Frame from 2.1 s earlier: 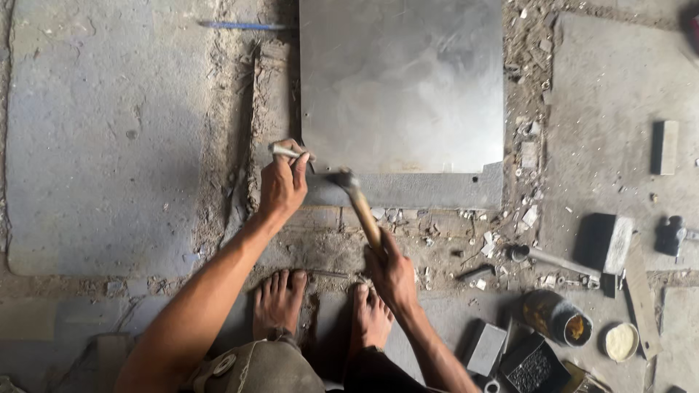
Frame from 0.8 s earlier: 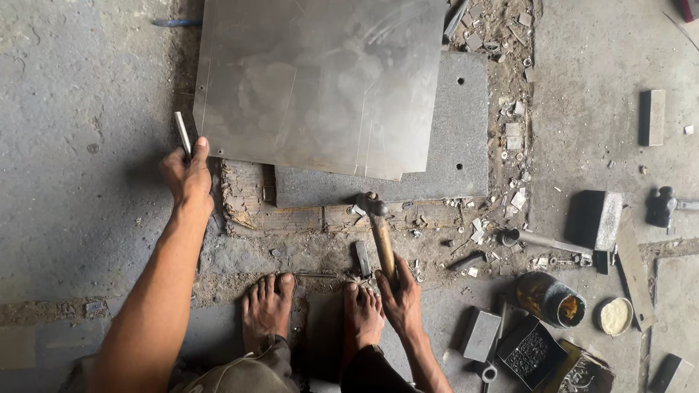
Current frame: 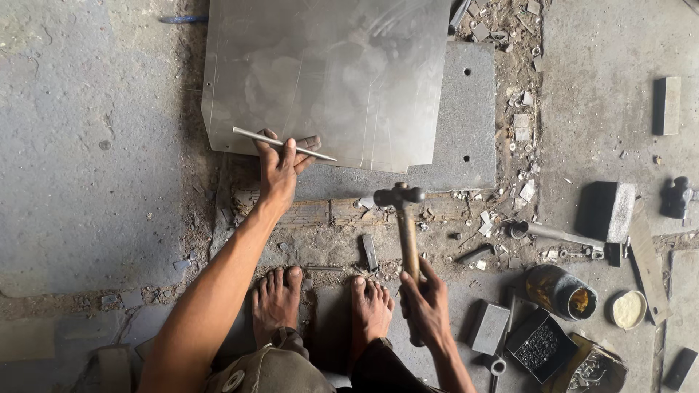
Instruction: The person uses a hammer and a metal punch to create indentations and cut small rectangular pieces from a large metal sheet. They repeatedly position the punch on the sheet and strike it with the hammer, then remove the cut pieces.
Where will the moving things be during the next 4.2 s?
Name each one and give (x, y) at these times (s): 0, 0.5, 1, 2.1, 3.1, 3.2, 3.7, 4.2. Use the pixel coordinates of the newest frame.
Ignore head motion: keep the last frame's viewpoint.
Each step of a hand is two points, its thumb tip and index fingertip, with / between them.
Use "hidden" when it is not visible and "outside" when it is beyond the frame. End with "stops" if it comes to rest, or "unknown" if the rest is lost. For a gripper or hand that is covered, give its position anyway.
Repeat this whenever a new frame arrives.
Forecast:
large metal sheet: (325, 81) (338, 74) (338, 74) (323, 84) (282, 84) stops
wooden-handled ball-peen hammer: (407, 240) (628, 342) (452, 219) (395, 228) (401, 243) (402, 240) (624, 345) (428, 222)
thin pointed metal punch: (284, 144) (363, 156) (319, 162) (250, 163) (284, 150) (286, 149) (344, 150) (316, 153)
left hand: (289, 139)/(258, 123) (355, 153)/(352, 157) (335, 159)/(339, 162) (269, 165)/(268, 180) (282, 143)/(266, 133) (285, 144)/(253, 128) (332, 154)/(344, 157) (323, 160)/(330, 160)
right hand: (401, 275)/(412, 254) (501, 293)/(499, 290) (450, 278)/(463, 243) (392, 259)/(401, 246) (396, 274)/(409, 257) (397, 275)/(409, 257) (468, 298)/(476, 276) (430, 287)/(436, 257)

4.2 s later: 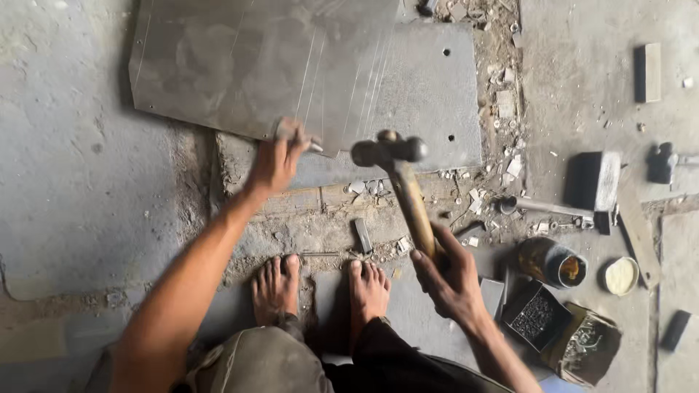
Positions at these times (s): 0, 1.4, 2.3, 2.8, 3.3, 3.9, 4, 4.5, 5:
large metal sheet: (262, 66) (312, 92) (328, 109) stops
wooden-handled ball-peen hammer: (411, 200) (401, 262) (409, 263) (415, 262) (468, 245) (431, 190) (440, 189) (422, 195) (405, 272)
thin pointed metal punch: (297, 136) (252, 162) (293, 199) stops
short thick steel chisel: (362, 235) (362, 235) (357, 157) (369, 131) (370, 137) (370, 137) (368, 140) (362, 129) (343, 217)
left hand: (308, 144)/(316, 144) (271, 165)/(260, 179) (350, 164)/(358, 168) (369, 149)/(371, 141) (369, 155)/(370, 147) (369, 153)/(370, 141) (369, 154)/(370, 144) (367, 143)/(365, 138) (328, 160)/(354, 120)
right hand: (414, 261)/(420, 233) (393, 288)/(393, 286) (402, 285)/(398, 286) (407, 292)/(409, 288) (444, 280)/(453, 265) (430, 237)/(438, 215) (438, 241)/(447, 221) (417, 241)/(425, 228) (403, 213)/(405, 201)

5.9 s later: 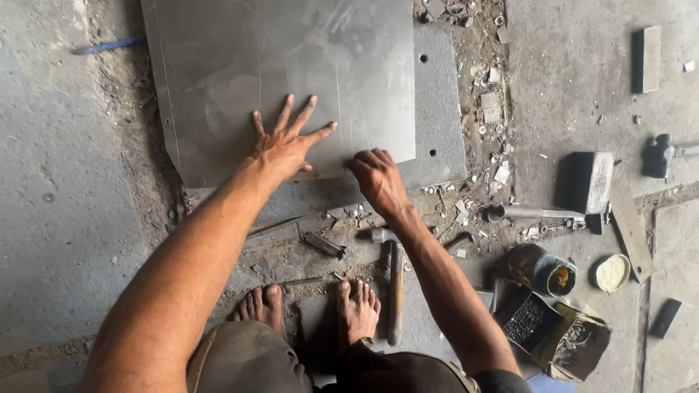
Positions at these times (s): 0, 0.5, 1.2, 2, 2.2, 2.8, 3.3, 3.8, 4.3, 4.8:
large metal sheet: (282, 85) (282, 85) (282, 85) (282, 85) (282, 85) (284, 99) (284, 115) (287, 115) (283, 101) (290, 54)
wooden-handled ball-peen hammer: (394, 282) (394, 282) (394, 282) (394, 282) (394, 282) (401, 270) (388, 202) (384, 205) (391, 221) (401, 305)
left hand: (308, 173)/(336, 130) (308, 173)/(335, 127) (308, 174)/(335, 128) (311, 173)/(336, 128) (310, 172)/(336, 127) (228, 173)/(289, 163) (235, 192)/(292, 180) (243, 188)/(297, 179) (243, 204)/(291, 181) (236, 190)/(246, 199)
right hand: (356, 165)/(347, 164) (355, 169)/(348, 167) (354, 163)/(348, 164) (355, 163)/(348, 166) (361, 159)/(358, 160) (389, 285)/(399, 267) (391, 221)/(404, 191) (388, 221)/(400, 192) (390, 240)/(403, 212) (430, 166)/(440, 152)

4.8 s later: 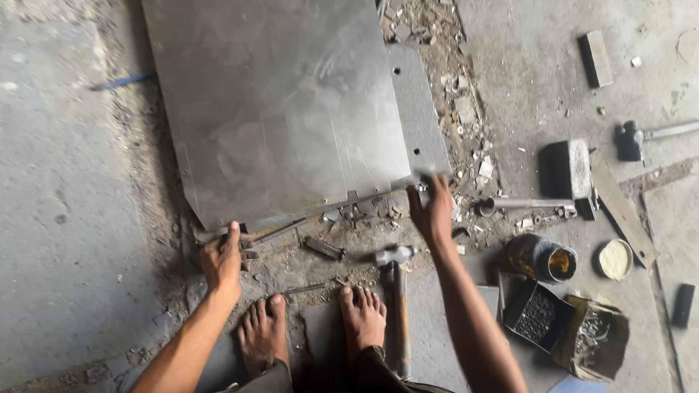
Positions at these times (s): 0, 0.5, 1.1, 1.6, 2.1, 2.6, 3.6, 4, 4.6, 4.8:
large metal sheet: (278, 104) (278, 87) (236, 122) (237, 122) (232, 110) (276, 143) (283, 146) stops
wooden-handled ball-peen hammer: (401, 306) (401, 306) (401, 306) (401, 306) (401, 306) (401, 306) (384, 298) (393, 305) (392, 288) (451, 257)
short thick steel chisel: (324, 248) (324, 248) (324, 248) (324, 248) (324, 248) (324, 248) (307, 159) (312, 162) (314, 167) (316, 171)
left hand: (235, 226)/(245, 235) (210, 215)/(214, 214) (24, 219)/(28, 220) (214, 257)/(232, 261) (145, 245)/(156, 252) (142, 241)/(151, 247) (318, 175)/(317, 162) (321, 180)/(323, 173) (323, 184)/(323, 176) (324, 185)/(323, 174)
right hand: (412, 188)/(419, 175) (392, 151)/(403, 149) (269, 312)/(256, 300) (370, 170)/(367, 160) (340, 143)/(339, 152) (352, 204)/(350, 207) (387, 310)/(394, 294) (391, 334)/(394, 312) (392, 326)/(392, 307) (427, 299)/(436, 278)

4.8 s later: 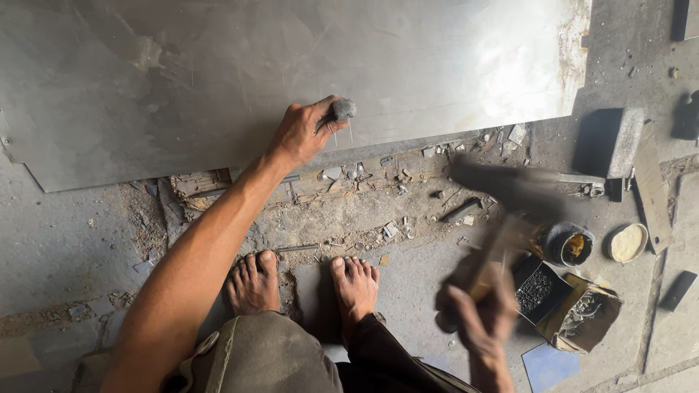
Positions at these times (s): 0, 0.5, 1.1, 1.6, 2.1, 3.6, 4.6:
wooden-handled ball-peen hammer: (494, 246) (386, 204) (458, 227) (407, 177) (460, 207) (422, 158) (456, 190)
left hand: (348, 124)/(348, 108) (354, 122)/(356, 113) (355, 121)/(355, 108) (357, 132)/(362, 114) (350, 117)/(348, 108) stops
right hand: (450, 283)/(466, 261) (400, 255)/(411, 227) (442, 278)/(448, 251) (408, 229)/(417, 226) (440, 252)/(439, 248) (421, 225)/(433, 220) (430, 234)/(430, 232)

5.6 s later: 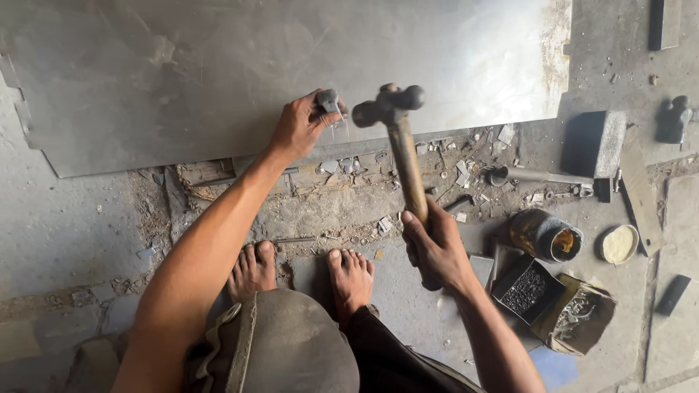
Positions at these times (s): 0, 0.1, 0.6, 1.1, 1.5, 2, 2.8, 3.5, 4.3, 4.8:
wooden-handled ball-peen hammer: (407, 169) (426, 163) (520, 173) (624, 241) (405, 164) (523, 181) (509, 166) (386, 153) (394, 208) (432, 221)
short thick steel chisel: (328, 103) (330, 105) (343, 116) (339, 111) (351, 119) (332, 102) (339, 102) (339, 109) (283, 101) (300, 112)
left hand: (340, 119)/(341, 110) (341, 119)/(342, 110) (348, 128)/(347, 111) (347, 123)/(345, 107) (352, 129)/(349, 121) (340, 115)/(340, 106) (346, 117)/(345, 102) (348, 121)/(349, 105) (299, 102)/(291, 91) (307, 114)/(302, 105)
right hand: (403, 214)/(404, 213) (415, 215)/(416, 218) (448, 223)/(460, 225) (520, 276)/(510, 255) (410, 225)/(420, 227) (476, 247)/(476, 225) (464, 238)/(469, 220) (390, 204)/(405, 207) (378, 237)/(385, 228) (412, 260)/(416, 251)

